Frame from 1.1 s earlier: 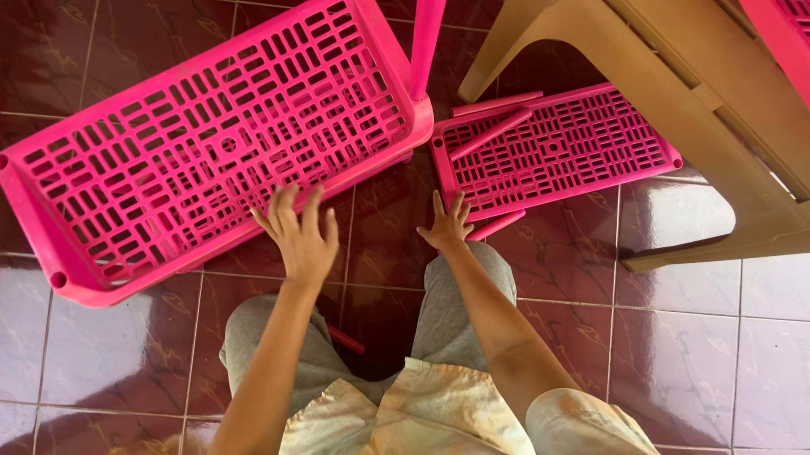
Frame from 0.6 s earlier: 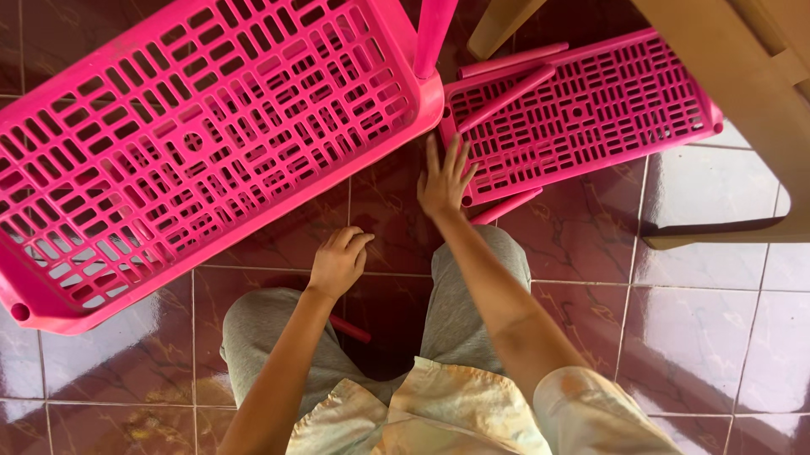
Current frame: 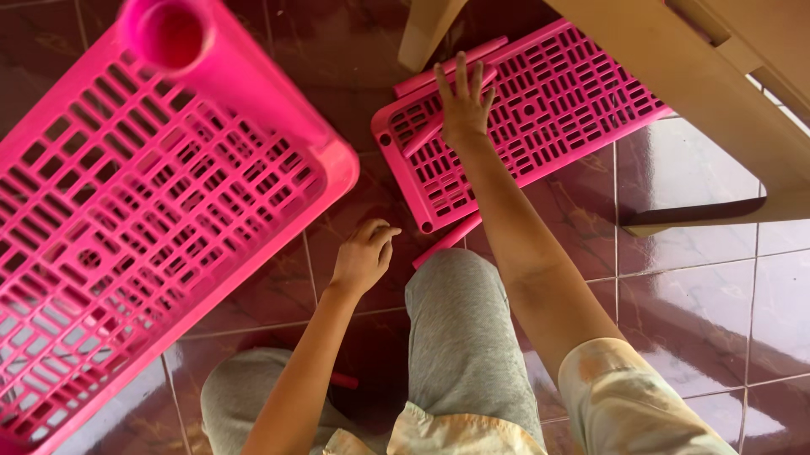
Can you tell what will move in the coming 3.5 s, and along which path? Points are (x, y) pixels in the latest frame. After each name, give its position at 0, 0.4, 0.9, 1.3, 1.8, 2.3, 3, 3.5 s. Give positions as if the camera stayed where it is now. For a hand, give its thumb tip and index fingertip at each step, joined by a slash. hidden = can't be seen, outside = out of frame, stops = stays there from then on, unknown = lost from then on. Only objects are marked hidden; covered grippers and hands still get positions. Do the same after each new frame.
pink plastic tube: (448, 115) (448, 115) (458, 128) (426, 176) (415, 133) (416, 128) (409, 191) outside
pink plastic tube: (451, 67) (451, 67) (451, 67) (451, 67) (451, 67) (465, 72) (474, 201) outside
left hand: (388, 242)/(396, 234) (394, 228)/(403, 220) (394, 220)/(400, 212) (376, 199)/(383, 197) (393, 170)/(389, 181) (390, 163)/(386, 177) (395, 211)/(385, 225) (298, 344)/(292, 333)
right hand: (461, 121)/(438, 64) (443, 130)/(425, 82) (442, 147)/(436, 129) (398, 182)/(386, 172) (420, 95)/(407, 71) (413, 118)/(410, 93) (425, 178)/(434, 174) (313, 320)/(323, 303)

